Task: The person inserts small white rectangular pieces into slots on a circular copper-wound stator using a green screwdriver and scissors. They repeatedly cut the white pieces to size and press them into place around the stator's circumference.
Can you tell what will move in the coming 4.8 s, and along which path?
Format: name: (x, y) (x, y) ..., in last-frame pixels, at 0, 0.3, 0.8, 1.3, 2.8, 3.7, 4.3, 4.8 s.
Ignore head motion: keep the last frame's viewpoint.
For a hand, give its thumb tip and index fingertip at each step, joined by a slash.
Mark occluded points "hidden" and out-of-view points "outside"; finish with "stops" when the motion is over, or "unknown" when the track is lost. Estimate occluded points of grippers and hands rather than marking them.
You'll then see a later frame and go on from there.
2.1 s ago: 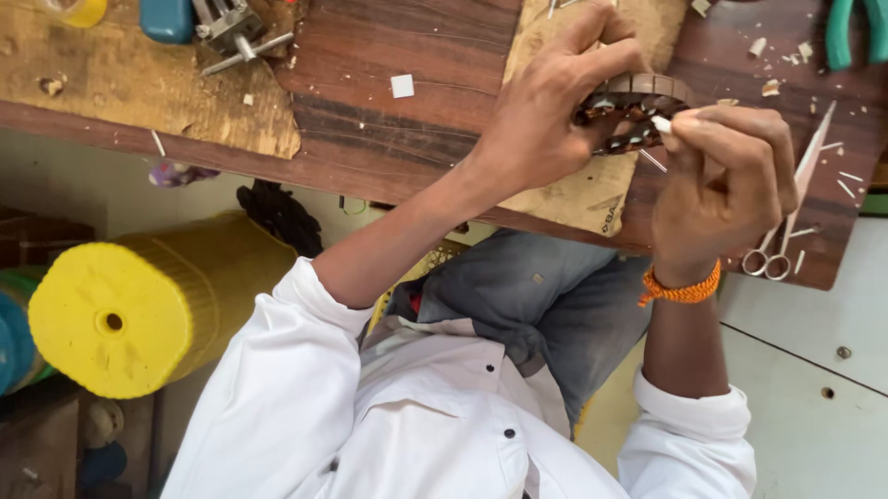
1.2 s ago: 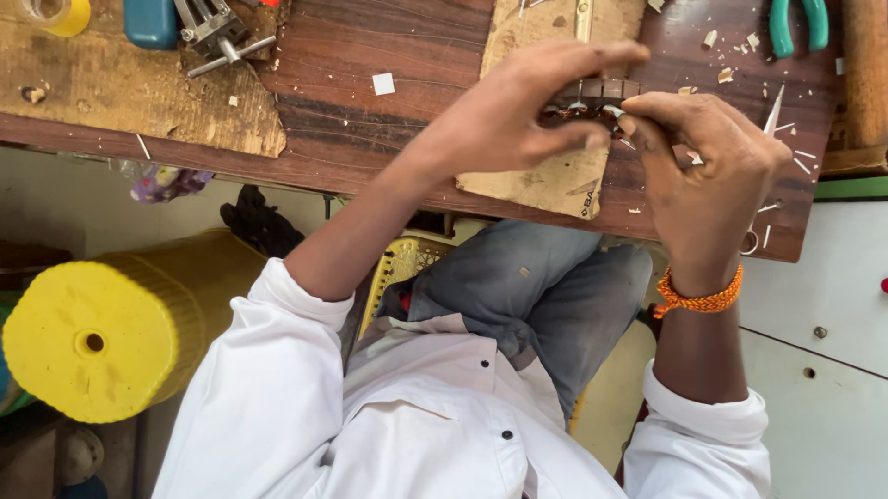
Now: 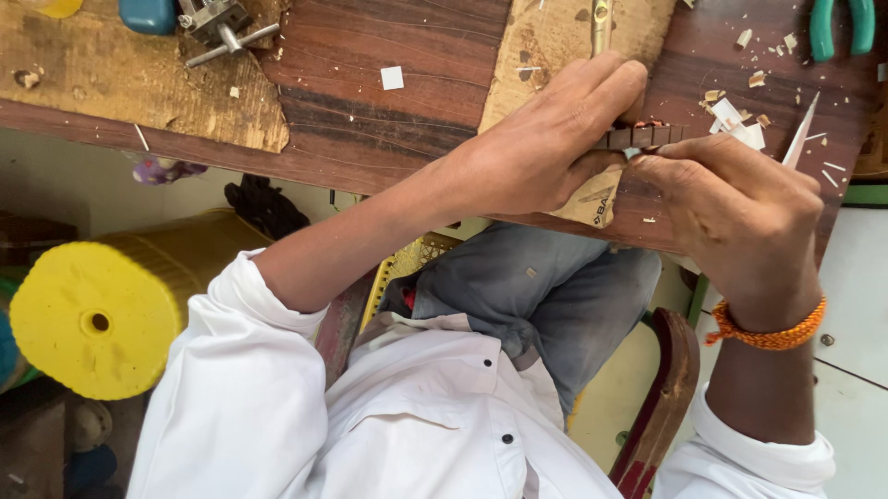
round copper-wound stator: (624, 137) (630, 122) (615, 162) (593, 158) (587, 156) (590, 117) (609, 103) (631, 101)
small white insulation piece: (633, 152) (629, 136) (606, 177) (586, 174) hidden hidden hidden hidden
left hand: (611, 165)/(625, 118) (607, 148)/(630, 90) (586, 187)/(611, 139) (576, 177)/(589, 125) (566, 179)/(591, 112) (583, 139)/(595, 82) (600, 116)/(629, 55) (609, 113)/(642, 52)
right hand: (657, 165)/(644, 154) (633, 137)/(634, 134) (628, 209)/(672, 157) (577, 179)/(615, 143) (580, 168)/(650, 114) (588, 131)/(641, 81) (616, 133)/(638, 120) (665, 137)/(659, 111)

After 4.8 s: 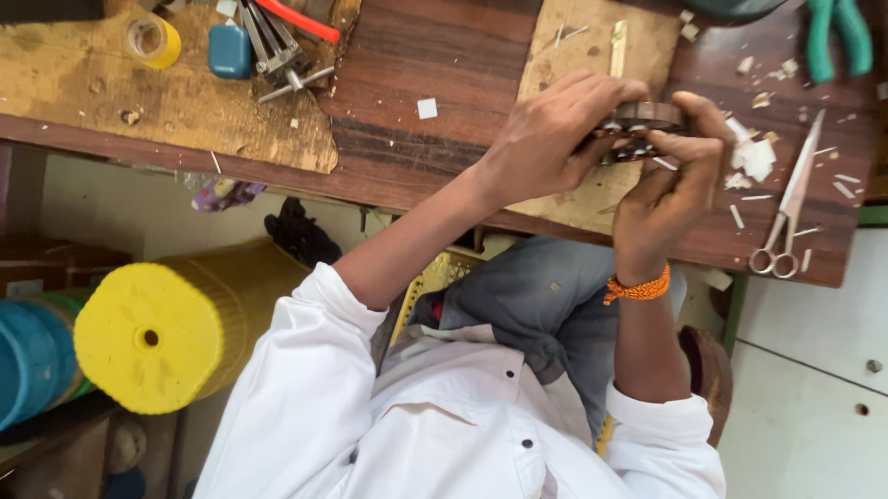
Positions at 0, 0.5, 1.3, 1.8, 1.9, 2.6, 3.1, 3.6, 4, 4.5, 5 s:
round copper-wound stator: (631, 129) (632, 134) (601, 134) (588, 136) (591, 134) (557, 114) (585, 119) (610, 123) (601, 102) (601, 110) (601, 110)
left hand: (611, 140)/(637, 86) (620, 136)/(637, 79) (588, 138)/(632, 70) (579, 158)/(602, 121) (583, 157)/(607, 120) (561, 148)/(578, 81) (555, 127)/(574, 84) (581, 114)/(569, 63) (596, 56)/(579, 19) (558, 29)/(537, 14) (569, 186)/(560, 170)
right hand: (666, 161)/(658, 137) (643, 169)/(699, 123) (625, 166)/(612, 128) (632, 171)/(616, 162) (632, 161)/(615, 163) (612, 142)/(597, 145) (585, 132)/(592, 137) (745, 147)/(743, 122) (776, 170)/(760, 131) (750, 165)/(759, 147) (727, 156)/(738, 149)

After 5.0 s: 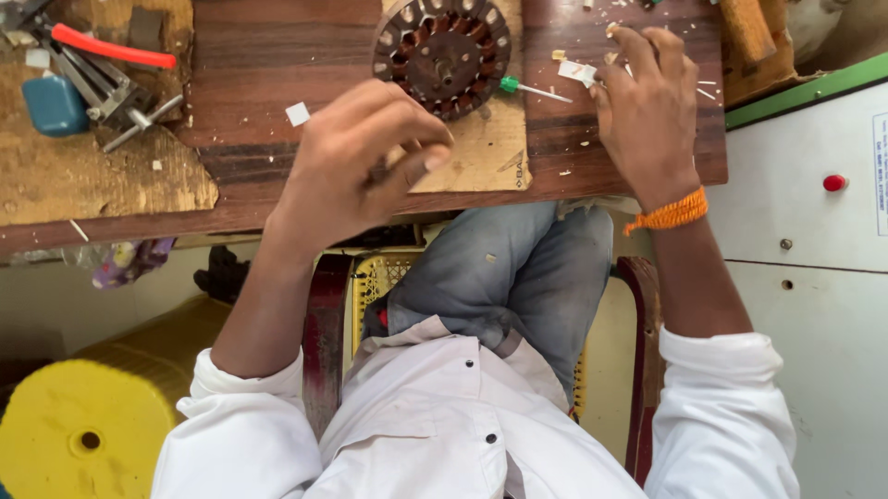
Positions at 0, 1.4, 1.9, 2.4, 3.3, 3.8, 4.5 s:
steel scissors: (654, 101) (654, 101) (654, 101) (654, 101) (556, 255) (562, 242) (554, 246)
small white insulation piece: hidden (588, 247) (566, 266) (551, 249) (563, 212) (566, 225) (557, 221)
left hand: (446, 154)/(433, 140) (554, 290)/(565, 247) (551, 271)/(560, 242) (546, 252)/(542, 244) (563, 205)/(562, 203) (569, 212)/(568, 211) (560, 207)/(557, 210)
right hand: (602, 92)/(610, 83) (599, 245)/(607, 229) (565, 263)/(574, 264) (669, 179)/(675, 192) (533, 340)/(521, 294) (539, 357)/(521, 293) (531, 353)/(519, 304)

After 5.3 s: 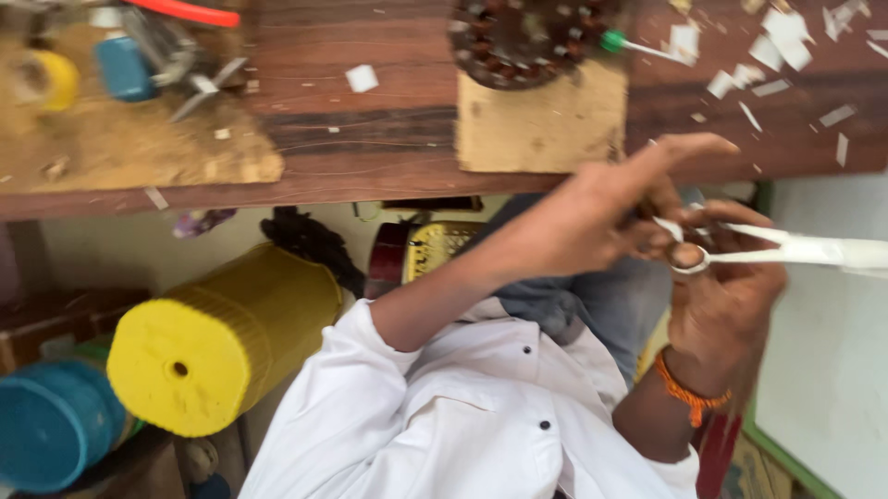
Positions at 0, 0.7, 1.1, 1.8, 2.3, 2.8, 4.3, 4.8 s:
steel scissors: (791, 249) (781, 253) (729, 240) (656, 223) (626, 223) (622, 222) (638, 230) (630, 237)
small white insulation piece: (669, 229) hidden hidden (651, 159) (625, 158) (622, 159) (655, 165) (640, 173)
left hand: (668, 242)/(725, 146) (683, 242)/(708, 230) (733, 168)/(753, 141) (641, 147)/(651, 134) (621, 145)/(624, 127) (623, 145)/(624, 134) (648, 167)/(655, 142) (637, 166)/(640, 155)
right hand: (682, 242)/(710, 209) (687, 232)/(727, 231) (716, 145)/(727, 127) (613, 297)/(608, 236) (596, 327)/(567, 261) (593, 323)/(572, 266) (577, 325)/(583, 259) (583, 336)/(583, 279)

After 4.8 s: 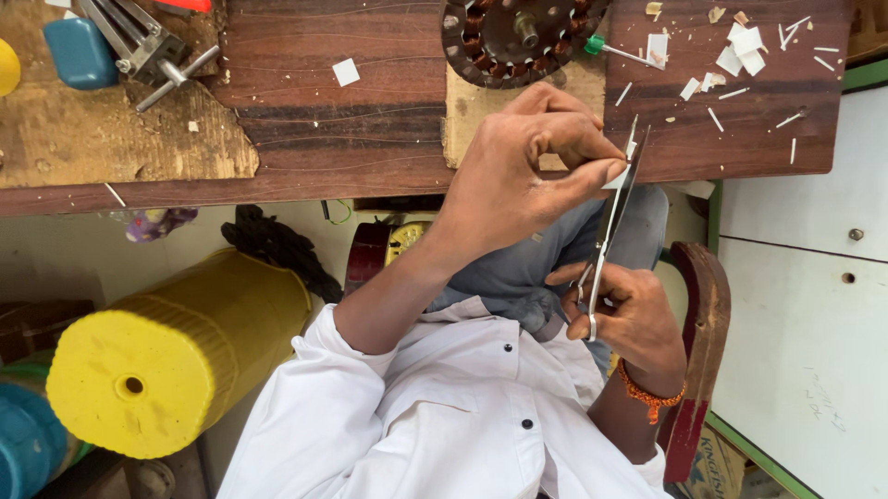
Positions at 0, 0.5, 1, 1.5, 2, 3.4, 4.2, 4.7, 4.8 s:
steel scissors: (606, 238) (608, 237) (841, 148) (801, 88) stops
small white insulation piece: (615, 176) (614, 178) (601, 104) (637, 158) (644, 171) (648, 173) (636, 187) (650, 183) (643, 173)
left hand: (612, 169)/(615, 159) (615, 170)/(612, 167) (587, 101)/(591, 102) (622, 151)/(630, 137) (630, 165)/(639, 154) (629, 176)/(638, 160) (630, 193)/(632, 182) (621, 186)/(633, 179) (616, 179)/(631, 168)
right hand: (560, 336)/(557, 281) (559, 328)/(562, 285) (773, 221)/(790, 176) (746, 148)/(749, 117) (650, 173)/(666, 165) (653, 172)/(657, 157) (632, 181)/(658, 190) (657, 168)/(659, 170) (651, 165)/(653, 161)

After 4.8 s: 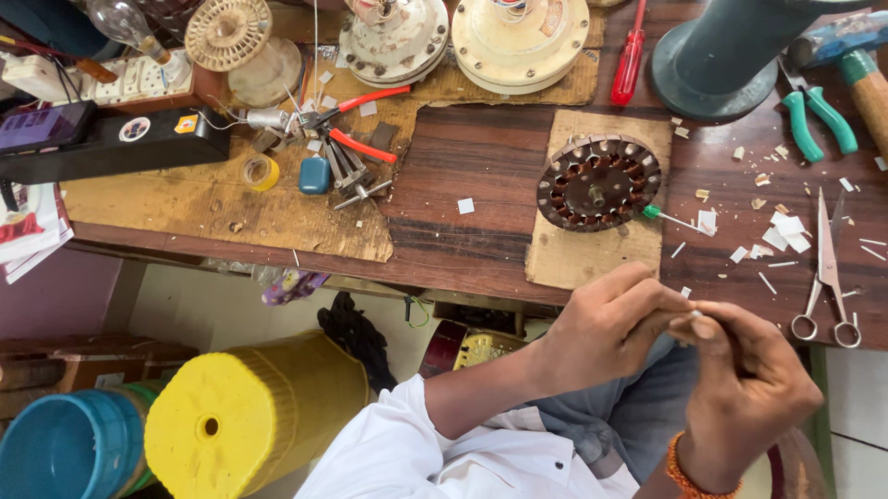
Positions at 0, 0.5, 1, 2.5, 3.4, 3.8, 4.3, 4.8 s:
round copper-wound stator: (599, 183) (599, 183) (599, 183) (614, 242) (614, 246) (614, 256) (625, 247) (633, 244)
small white insulation piece: (695, 315) (688, 316) (688, 358) (638, 245) (627, 251) (622, 267) (633, 262) (620, 254)
left hand: (669, 315)/(680, 306) (673, 323)/(676, 302) (677, 371)/(688, 352) (610, 254)/(635, 214) (610, 255)/(627, 226) (593, 274)/(622, 240) (620, 271)/(618, 237) (626, 267)/(629, 233)
right hand: (704, 311)/(707, 309) (682, 310)/(697, 310) (702, 361)/(700, 356) (650, 240)/(661, 240) (642, 250)/(644, 248) (637, 266)/(643, 260) (652, 271)/(644, 261) (644, 254)/(636, 248)

